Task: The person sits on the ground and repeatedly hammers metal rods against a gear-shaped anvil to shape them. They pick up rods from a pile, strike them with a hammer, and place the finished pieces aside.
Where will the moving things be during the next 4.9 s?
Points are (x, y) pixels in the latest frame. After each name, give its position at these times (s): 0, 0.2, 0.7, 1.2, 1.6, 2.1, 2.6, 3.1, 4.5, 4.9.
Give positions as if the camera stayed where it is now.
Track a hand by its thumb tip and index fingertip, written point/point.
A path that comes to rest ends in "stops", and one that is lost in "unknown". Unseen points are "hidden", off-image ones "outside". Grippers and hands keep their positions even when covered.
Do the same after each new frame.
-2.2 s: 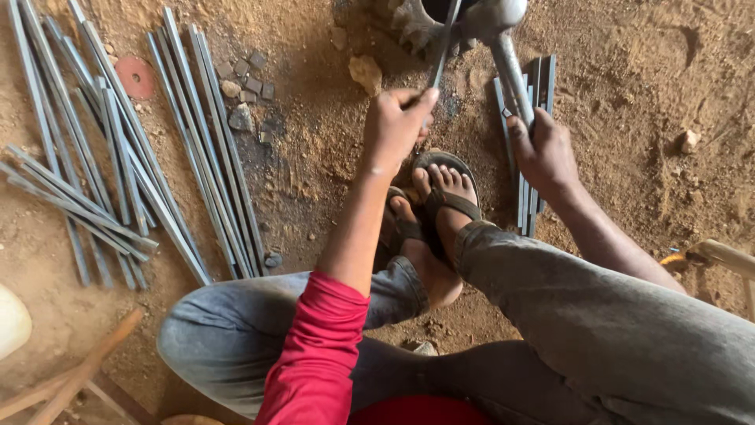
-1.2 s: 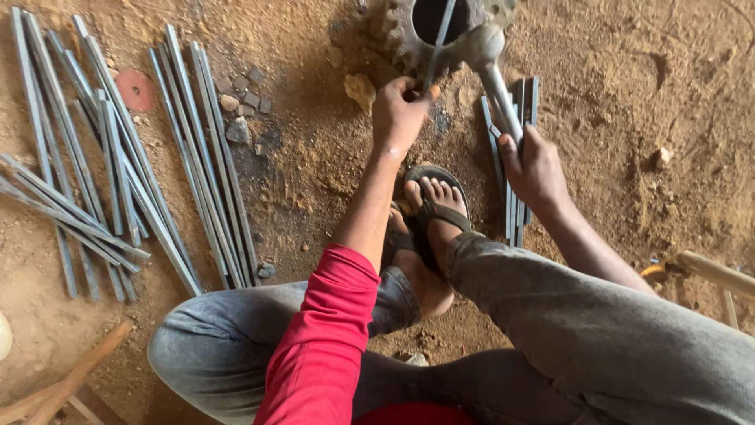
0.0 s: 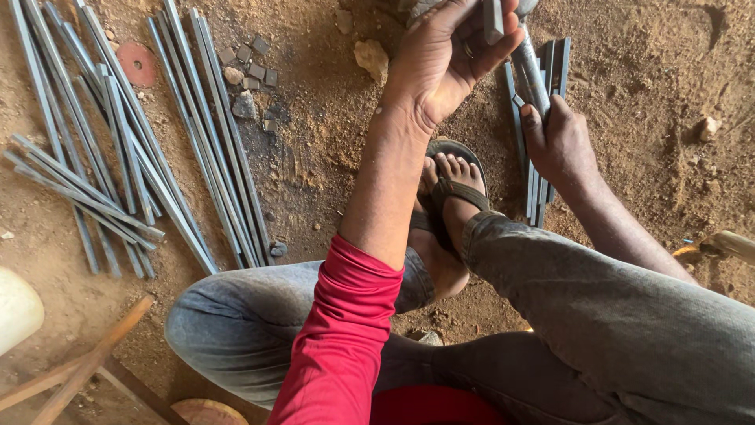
metal hammer: (527, 59) (523, 48) (612, 16) outside outside (533, 7) (535, 42) (535, 52) outside (535, 14)
long square steel rod: (493, 18) (461, 41) (455, 6) (452, 12) (456, 9) (457, 10) (496, 16) (504, 29) (458, 35) (449, 32)
left hand: outside (465, 31)/(478, 40) (446, 43)/(453, 60) (434, 78)/(445, 95) (434, 82)/(444, 97) (439, 74)/(450, 78) (474, 11)/(501, 3) (485, 11)/(502, 14) (435, 91)/(445, 97) (426, 92)/(444, 94)
right hand: (527, 108)/(539, 126) (531, 108)/(534, 121) (579, 77)/(575, 83) (583, 27)/(580, 42) (610, 12)/(599, 30) (545, 70)/(546, 92) (537, 91)/(541, 106) (538, 89)/(541, 107) (582, 38)/(578, 54) (550, 82)/(543, 102)

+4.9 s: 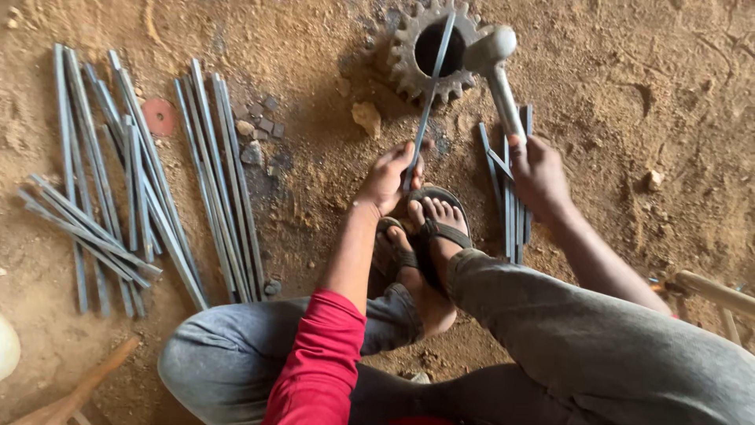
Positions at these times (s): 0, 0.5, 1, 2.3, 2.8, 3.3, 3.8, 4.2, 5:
metal hammer: (500, 89) (495, 94) (495, 95) (500, 101) (536, 93) (509, 67) (505, 34) (528, 40) (500, 99)
long square steel rod: (431, 100) (435, 82) (440, 77) (446, 100) (435, 86) (433, 88) (430, 90) (431, 93) (468, 77)
left hand: (412, 148)/(428, 149) (419, 78)/(460, 91) (429, 104)/(444, 109) (437, 118)/(452, 124) (417, 125)/(430, 146) (413, 141)/(426, 161) (412, 142)/(423, 163) (413, 145)/(420, 164) (459, 101)/(480, 88)
right hand: (517, 142)/(513, 158) (512, 144)/(510, 162) (508, 144)/(512, 161) (514, 146)/(512, 166) (530, 123)/(527, 130) (516, 109)/(522, 122) (516, 76)/(525, 99) (521, 64)/(524, 76) (501, 149)/(513, 160)

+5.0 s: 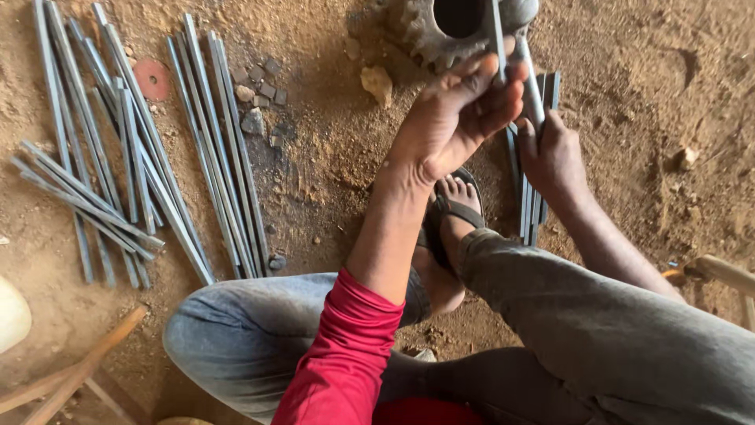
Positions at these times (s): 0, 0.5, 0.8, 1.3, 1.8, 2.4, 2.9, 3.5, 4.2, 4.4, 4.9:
metal hammer: (526, 65) (528, 81) (524, 74) (593, 43) (565, 36) (531, 54) (523, 59) (526, 71) (525, 64) (533, 55) (527, 42)
long square steel rod: (497, 38) (502, 49) (475, 65) (456, 32) (457, 23) (454, 29) (457, 43) (482, 51) (448, 79) (437, 74) (433, 70)
left hand: (484, 67)/(509, 51) (481, 47)/(503, 46) (468, 87)/(488, 81) (446, 46)/(437, 83) (447, 39)/(438, 82) (437, 71)/(438, 84) (436, 54)/(456, 39) (463, 40)/(476, 51) (444, 111)/(447, 123) (420, 127)/(418, 138) (413, 123)/(405, 131)
right hand: (524, 122)/(535, 134) (524, 123)/(534, 133) (527, 123)/(532, 132) (572, 111)/(570, 121) (556, 96)/(558, 108) (540, 118)/(538, 125) (528, 118)/(533, 131) (528, 117)/(535, 131) (531, 120)/(537, 135) (539, 114)/(544, 132) (547, 74)/(544, 86)

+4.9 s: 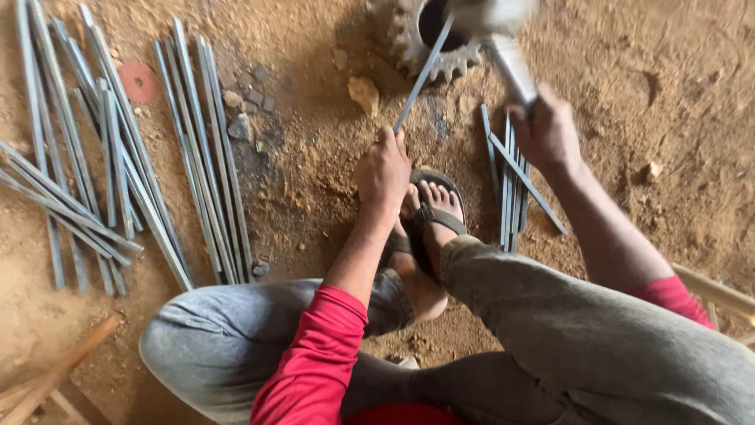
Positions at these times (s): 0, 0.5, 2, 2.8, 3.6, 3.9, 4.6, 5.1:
metal hammer: (507, 59) (494, 82) (500, 93) (492, 58) (513, 14) (509, 53) (519, 48) (524, 50)
long square steel rod: (419, 83) (434, 67) (460, 79) (437, 48) (428, 64) (428, 78) (492, 150) (484, 143)
left hand: (399, 132)/(391, 140) (423, 99)/(433, 115) (440, 80)/(457, 83) (432, 64)/(430, 102) (410, 128)/(409, 161) (415, 139)/(418, 150) (521, 212)/(500, 211) (421, 141)/(415, 134)
right hand: (525, 89)/(523, 101) (500, 135)/(508, 148) (501, 136)/(509, 145) (509, 111)/(518, 126) (522, 52)/(526, 66) (520, 112)/(517, 112) (532, 119)/(546, 108) (515, 105)/(518, 110)

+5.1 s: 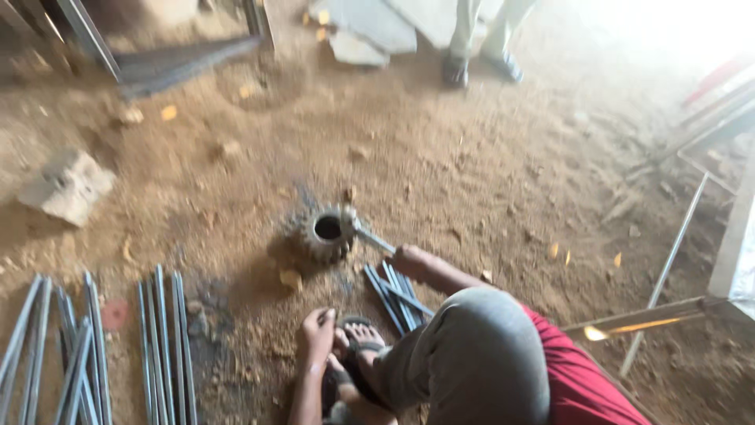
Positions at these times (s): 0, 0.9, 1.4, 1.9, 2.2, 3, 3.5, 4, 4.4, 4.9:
metal hammer: (370, 237) (366, 274) hidden hidden hidden (360, 328) (360, 329) (358, 328) (355, 326) (362, 328)
short square steel rod: outside outside outside outside outside outside outside outside (73, 311) (162, 325)
left hand: (333, 305)/(329, 304) (294, 327)/(291, 329) (314, 417)/outside (312, 423)/outside outside outside outside (33, 420)/(43, 416) (16, 347)/(59, 320) (180, 318)/(191, 330)
right hand: (378, 263)/(383, 267) (389, 317)/(392, 328) (376, 332)/(379, 342) (365, 329)/(366, 340) (412, 361)/(408, 373) (361, 375)/(364, 387) (362, 368)/(367, 381) (359, 370)/(365, 380) (351, 367)/(355, 380) (366, 366)/(367, 367)

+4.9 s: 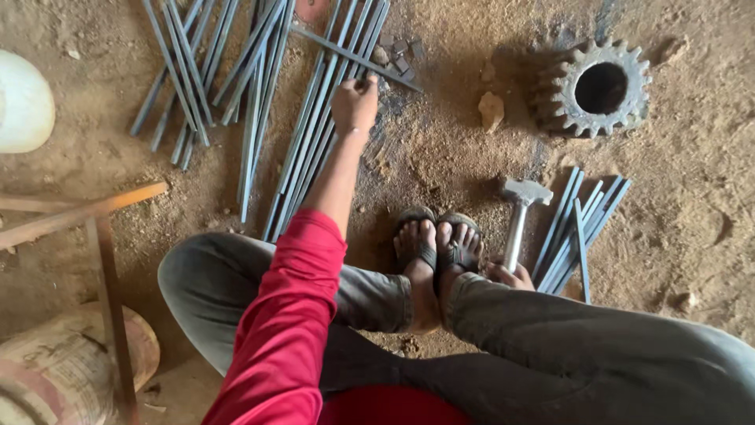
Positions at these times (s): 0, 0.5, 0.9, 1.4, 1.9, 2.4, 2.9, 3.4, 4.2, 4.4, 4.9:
metal hammer: (518, 222) (519, 224) (516, 223) (602, 204) (654, 133) (654, 135) (627, 136) (614, 120) (613, 127) (612, 149) (536, 210)
short square steel rod: (357, 59) (358, 59) (509, 104) (527, 147) (533, 141) (531, 143) (529, 144) (541, 130) (534, 139) (540, 141) (613, 85)
left hand: (376, 66)/(377, 87) (361, 39)/(355, 51) (484, 138)/(480, 144) (496, 170)/(492, 169) (498, 166)/(495, 172) (493, 164)/(493, 183) (494, 165)/(492, 185) (500, 147)/(496, 152) (501, 151)/(493, 167) (511, 162)/(511, 178) (583, 127)/(584, 141)
right hand: (489, 255)/(488, 253) (497, 270)/(505, 268) (511, 255)/(506, 250) (574, 247)/(576, 232) (628, 191)/(621, 182) (632, 193)/(633, 167) (611, 186)/(618, 168) (610, 169)/(608, 159) (607, 187)/(628, 161) (597, 202)/(622, 182) (521, 262)/(542, 232)

